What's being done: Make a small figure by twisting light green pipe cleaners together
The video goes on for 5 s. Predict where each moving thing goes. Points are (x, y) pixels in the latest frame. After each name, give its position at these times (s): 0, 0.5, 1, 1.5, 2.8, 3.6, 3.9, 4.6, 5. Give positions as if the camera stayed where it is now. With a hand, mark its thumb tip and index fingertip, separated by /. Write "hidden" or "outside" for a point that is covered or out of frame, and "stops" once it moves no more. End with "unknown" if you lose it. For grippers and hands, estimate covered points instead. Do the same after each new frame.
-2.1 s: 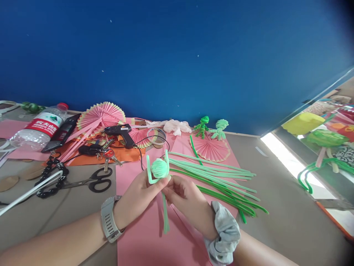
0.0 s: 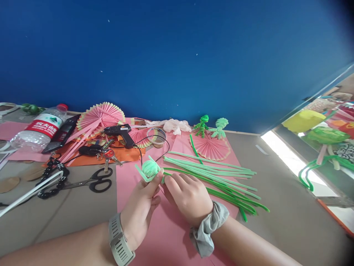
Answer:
light green pipe cleaner figure: (151, 172) (152, 171) (153, 171) (155, 171) (161, 175) (165, 172) (166, 170) (165, 171) (168, 169)
left hand: (162, 175)/(161, 180) (160, 173)/(160, 181) (160, 175)/(165, 178) (162, 173)/(165, 182) (172, 180)/(170, 195) (168, 175)/(174, 190) (165, 174)/(171, 183) (154, 166)/(158, 167) (153, 165)/(154, 166)
right hand: (167, 183)/(166, 186) (166, 186)/(166, 188) (166, 182)/(173, 188) (165, 179)/(166, 189) (171, 184)/(173, 206) (177, 171)/(181, 177) (178, 170)/(181, 175) (179, 168)/(179, 172) (183, 165)/(184, 165)

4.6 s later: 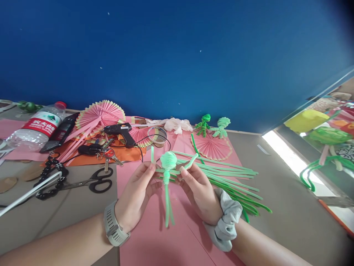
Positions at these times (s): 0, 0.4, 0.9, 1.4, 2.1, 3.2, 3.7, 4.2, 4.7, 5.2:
light green pipe cleaner figure: (167, 172) (170, 170) (170, 170) (162, 168) (161, 169) (155, 167) (158, 169) stops
single light green pipe cleaner: hidden hidden hidden hidden (217, 168) (212, 189) (213, 189) (216, 192) stops
left hand: (156, 166)/(160, 168) (155, 165)/(155, 166) (160, 168)/(163, 171) (164, 174)/(166, 177) (164, 175)/(165, 176) (162, 172)/(165, 175) (164, 174)/(166, 173) (165, 175)/(171, 174) (162, 174)/(165, 174) (164, 176)/(167, 177)
right hand: (182, 168)/(181, 173) (186, 166)/(187, 166) (185, 166)/(186, 166) (181, 167)/(179, 167) (184, 167)/(183, 167) (171, 197)/(161, 185) (168, 185)/(174, 198) (170, 182)/(174, 187) (171, 176)/(169, 183) (169, 180)/(171, 192)

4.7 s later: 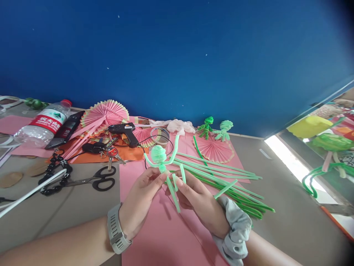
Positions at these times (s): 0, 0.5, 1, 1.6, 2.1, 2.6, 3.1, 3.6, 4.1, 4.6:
light green pipe cleaner figure: (163, 168) (165, 170) (160, 172) (159, 174) (158, 173) (158, 171) (155, 171) (155, 167) (156, 167) (160, 171)
single light green pipe cleaner: (218, 195) (220, 196) (218, 198) (214, 194) (214, 202) (230, 203) (226, 206) (235, 210) (228, 210) (228, 209)
left hand: (166, 175)/(170, 174) (168, 176)/(171, 178) (169, 176)/(173, 186) (170, 177)/(167, 189) (168, 177)/(164, 191) (168, 176)/(166, 186) (168, 177)/(162, 186) (162, 171)/(168, 173) (161, 171)/(160, 183) (168, 176)/(173, 184)
right hand: (175, 176)/(172, 183) (173, 181)/(175, 193) (170, 197)/(175, 192) (176, 189)/(178, 196) (174, 187)/(173, 197) (171, 181)/(168, 198) (172, 184)/(168, 187) (181, 182)/(177, 185) (180, 191)/(171, 189) (173, 188)/(174, 188)

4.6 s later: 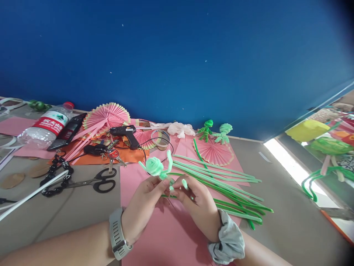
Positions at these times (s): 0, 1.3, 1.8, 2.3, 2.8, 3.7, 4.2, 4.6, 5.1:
light green pipe cleaner figure: (160, 173) (159, 174) (162, 177) (159, 173) (166, 172) (162, 172) (163, 176) (165, 174) (173, 177)
single light green pipe cleaner: (228, 212) (222, 213) (226, 216) (232, 221) (245, 223) (245, 222) (244, 223) (241, 222) (199, 170)
left hand: (169, 179)/(173, 186) (169, 180)/(171, 187) (172, 184)/(172, 193) (168, 179)/(168, 191) (172, 186)/(177, 189) (171, 181)/(175, 189) (173, 183)/(178, 190) (172, 181)/(171, 185) (176, 184)/(175, 191)
right hand: (173, 190)/(174, 191) (171, 195)/(176, 202) (174, 196)/(171, 203) (174, 191)/(176, 201) (174, 188)/(171, 197) (178, 186)/(176, 197) (177, 188)/(177, 195) (175, 189)/(176, 198) (192, 175)/(189, 179)

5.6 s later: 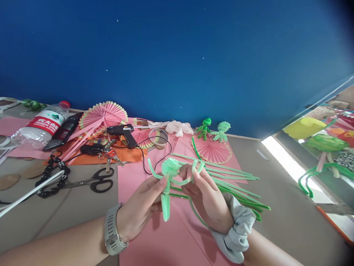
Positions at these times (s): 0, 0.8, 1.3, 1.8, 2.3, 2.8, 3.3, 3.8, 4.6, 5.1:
light green pipe cleaner figure: (168, 182) (169, 179) (166, 179) (164, 178) (163, 176) (162, 176) (163, 174) (188, 180) (174, 180) (175, 177)
single light green pipe cleaner: (195, 211) (176, 196) (184, 178) (209, 199) (245, 229) (176, 191) (251, 232) (226, 219) (204, 209) (206, 209)
left hand: (168, 178)/(169, 192) (171, 182)/(176, 190) (169, 184)/(172, 196) (171, 182)/(170, 193) (167, 180)/(167, 189) (165, 181)/(163, 197) (168, 179)/(167, 191) (151, 169)/(165, 177) (162, 173)/(168, 182) (164, 185)/(181, 196)
right hand: (193, 170)/(190, 180) (178, 196)/(175, 202) (182, 180)/(180, 195) unknown

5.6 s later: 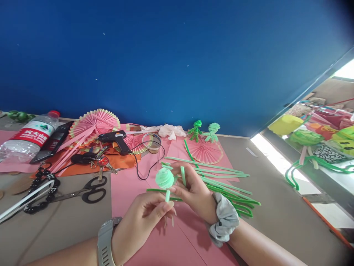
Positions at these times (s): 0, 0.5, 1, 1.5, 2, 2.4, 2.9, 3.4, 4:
single light green pipe cleaner: (183, 176) (183, 175) (180, 175) (182, 174) (185, 174) (180, 173) (180, 174) (179, 184) (180, 176)
left hand: (171, 201)/(172, 217) (168, 195)/(175, 206) (164, 190)/(166, 209) (159, 186)/(159, 205) (160, 185)/(168, 202) (159, 182)/(162, 198) (161, 183)/(161, 202) (162, 186)/(171, 181) (164, 185)/(172, 178)
right hand: (169, 187)/(171, 169) (169, 185)/(170, 171) (171, 179)/(166, 169) (170, 179)/(168, 168) (171, 178)/(173, 172) (172, 176)/(170, 175) (172, 177)/(179, 187) (171, 185)/(169, 188) (173, 178)/(175, 184)

